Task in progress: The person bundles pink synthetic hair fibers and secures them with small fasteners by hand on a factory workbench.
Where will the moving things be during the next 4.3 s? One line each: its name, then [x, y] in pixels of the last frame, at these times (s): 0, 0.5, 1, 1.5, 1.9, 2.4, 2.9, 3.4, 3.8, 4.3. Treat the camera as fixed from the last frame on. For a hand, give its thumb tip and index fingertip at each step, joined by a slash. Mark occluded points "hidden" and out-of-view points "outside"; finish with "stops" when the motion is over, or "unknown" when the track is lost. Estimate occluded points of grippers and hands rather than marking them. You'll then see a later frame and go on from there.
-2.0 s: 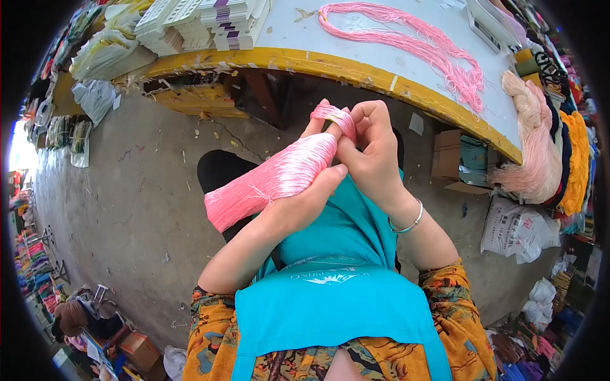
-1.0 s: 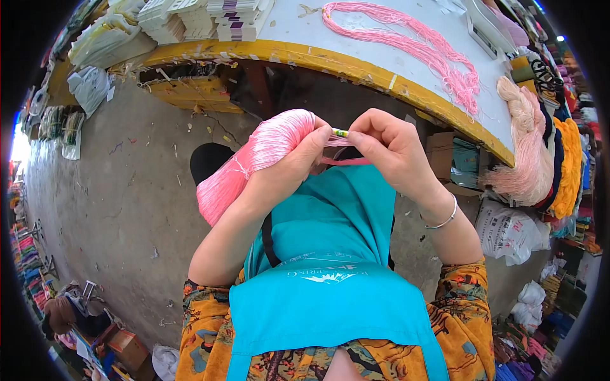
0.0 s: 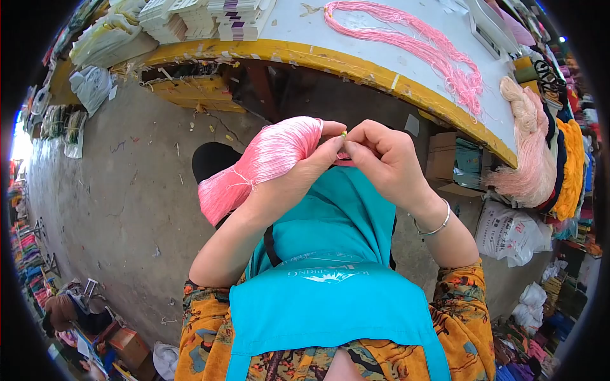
large pink thread bundle: [267, 157] [267, 161] [269, 162] [270, 160] [270, 158] [267, 157] [235, 135] [175, 108] [160, 103] [160, 98]
thin pink thread hank: [344, 152] [356, 150] [345, 155] [346, 156] [344, 150] [349, 136] [385, 122] [435, 66] [409, 60] [388, 51]
small yellow-green tape label: [343, 135] [344, 139] [344, 143] [345, 147] [342, 146] [337, 134] [300, 104] [202, 53] [200, 58] hidden
left hand: [338, 137]/[344, 127] [336, 135]/[340, 133] [336, 145]/[338, 152] [340, 148]/[341, 156] [336, 142]/[342, 152] [328, 130]/[337, 146] [293, 105]/[292, 98] [203, 64]/[208, 57] [196, 60]/[190, 57] [187, 68]/[193, 51]
right hand: [349, 149]/[349, 151] [351, 144]/[351, 146] [353, 149]/[349, 151] [355, 148]/[351, 150] [353, 148]/[351, 152] [367, 132]/[369, 137] [411, 109]/[414, 111] [464, 36]/[434, 24] [434, 32]/[405, 26] [406, 22]/[373, 21]

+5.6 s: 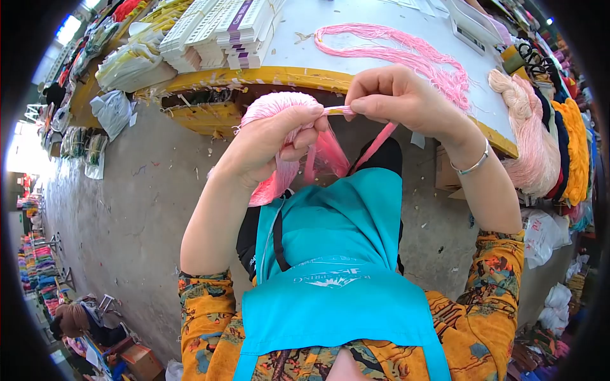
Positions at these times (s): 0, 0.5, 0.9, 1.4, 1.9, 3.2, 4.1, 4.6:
large pink thread bundle: [270, 112] [278, 132] [280, 135] [283, 131] [282, 131] [282, 132] [280, 131] [243, 134]
thin pink thread hank: [343, 110] [358, 120] [351, 127] [347, 130] [341, 128] [338, 129] [350, 116] [356, 124]
small yellow tape label: [335, 111] [352, 120] [347, 127] hidden hidden hidden [331, 130] [244, 87]
left hand: [316, 107]/[326, 127] [339, 121]/[342, 124] [344, 126]/[345, 130] [342, 126]/[342, 135] [333, 126]/[335, 133] [336, 129]/[337, 135] [326, 130]/[326, 139] [239, 92]/[242, 88]
right hand: [356, 108]/[353, 115] [370, 121]/[361, 127] [357, 132]/[351, 133] [354, 134]/[350, 138] [348, 130]/[340, 133] [347, 133]/[345, 134] [363, 109]/[355, 116] [371, 119]/[367, 125]

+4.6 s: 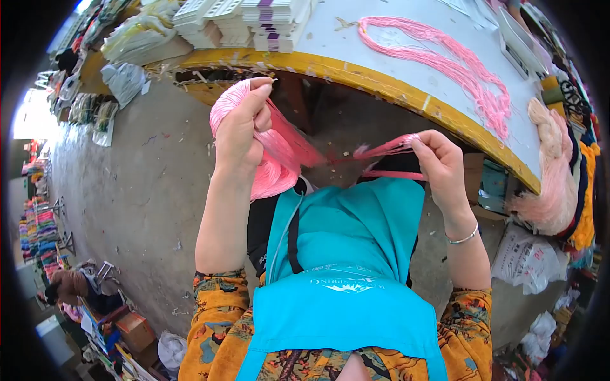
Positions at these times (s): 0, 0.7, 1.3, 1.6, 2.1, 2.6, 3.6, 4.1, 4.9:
large pink thread bundle: [267, 138] [242, 140] [242, 128] [243, 125] [239, 123] [248, 121] hidden hidden [334, 133]
thin pink thread hank: [398, 145] [391, 146] [391, 139] [390, 137] [385, 134] [387, 128] hidden hidden [365, 80]
left hand: [267, 86]/[270, 81] [209, 75]/[213, 74] [215, 67]/[220, 64] [215, 66]/[222, 68] [213, 66]/[218, 69] [195, 68]/[215, 60] unknown
right hand: [415, 143]/[410, 148] [411, 142]/[406, 146] [410, 139]/[405, 143] [409, 137]/[404, 143] [401, 132]/[397, 138] [404, 129]/[404, 128] unknown

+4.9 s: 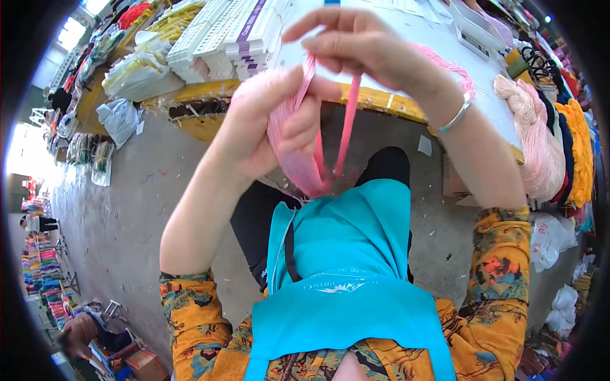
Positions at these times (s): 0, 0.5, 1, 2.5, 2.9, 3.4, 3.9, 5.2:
large pink thread bundle: [286, 129] [275, 139] [245, 138] hidden [248, 192] [261, 173] [269, 166] [279, 157]
thin pink thread hank: [448, 65] [390, 46] [353, 52] hidden [300, 157] [315, 147] [313, 139] [330, 143]
small yellow tape label: hidden hidden hidden hidden [289, 154] [311, 143] [311, 135] hidden
left hand: [293, 63]/[337, 88] [262, 160]/[286, 172] [223, 173]/[239, 182] unknown
right hand: [305, 45]/[284, 41] [350, 50]/[353, 50] [338, 33]/[341, 38] unknown

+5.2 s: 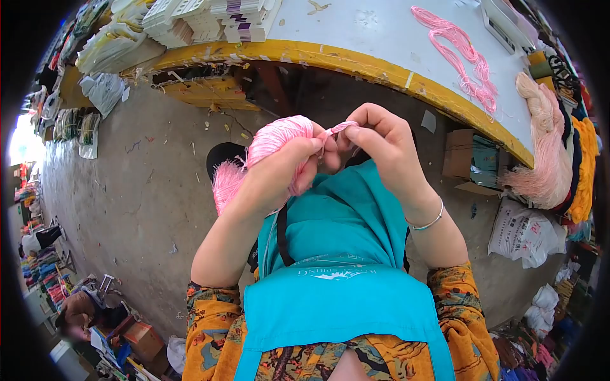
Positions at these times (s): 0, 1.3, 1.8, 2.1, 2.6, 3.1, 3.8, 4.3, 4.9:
large pink thread bundle: [272, 143] [288, 164] [266, 146] [273, 151] [272, 156] [273, 152] [280, 152] [281, 154] [288, 155]
thin pink thread hank: [340, 128] [351, 120] [349, 136] [360, 131] [340, 141] [354, 151] [345, 163] [344, 165] [356, 151]
left hand: [321, 143]/[330, 149] [336, 159]/[344, 164] [318, 131]/[333, 118] [325, 145]/[334, 160] [330, 147]/[333, 138] [341, 146]/[339, 146] [336, 155]/[332, 165] [340, 156]/[332, 166] [345, 157]/[359, 138]
right hand: [351, 128]/[346, 135] [340, 134]/[350, 121] [361, 130]/[351, 128] [372, 138]/[363, 132] [354, 137]/[350, 146] [354, 147]/[351, 146] [355, 161]/[353, 159] [362, 167]/[358, 162] [367, 135]/[367, 146]

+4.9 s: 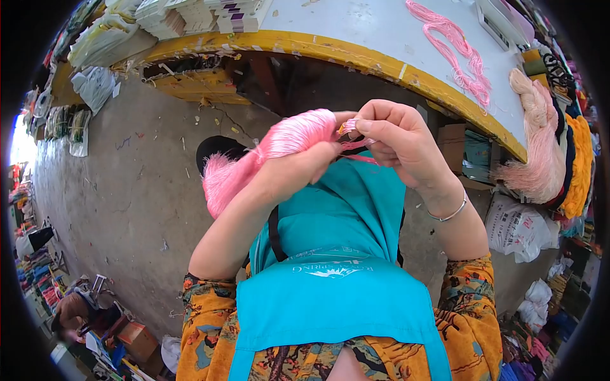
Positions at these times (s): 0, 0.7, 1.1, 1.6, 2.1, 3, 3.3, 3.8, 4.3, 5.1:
large pink thread bundle: [281, 141] [270, 129] [273, 129] [272, 129] [273, 131] [276, 142] [278, 141] [282, 141] [279, 138] [252, 129]
thin pink thread hank: [353, 135] [346, 131] [353, 133] [351, 143] [342, 143] [356, 145] [356, 148] [344, 153] [348, 144] [370, 126]
small yellow tape label: [341, 130] [340, 126] [341, 130] [336, 132] [341, 135] [345, 130] [343, 135] [343, 135] [342, 134] [310, 110]
left hand: [340, 143]/[355, 124] [325, 123]/[337, 116] [333, 124]/[332, 135] [329, 119]/[323, 140] [331, 129]/[336, 133] [341, 134]/[343, 139] [339, 140]/[338, 153] [340, 147]/[335, 162] [337, 136]/[343, 142] [306, 114]/[310, 127]
right hand: [363, 119]/[364, 130] [361, 134]/[354, 142] [356, 135]/[354, 130] [351, 142]/[348, 142] [355, 138]/[348, 140] [352, 137]/[350, 137] [350, 145]/[350, 145] [350, 152]/[350, 154] [358, 136]/[353, 138] [393, 117]/[388, 121]

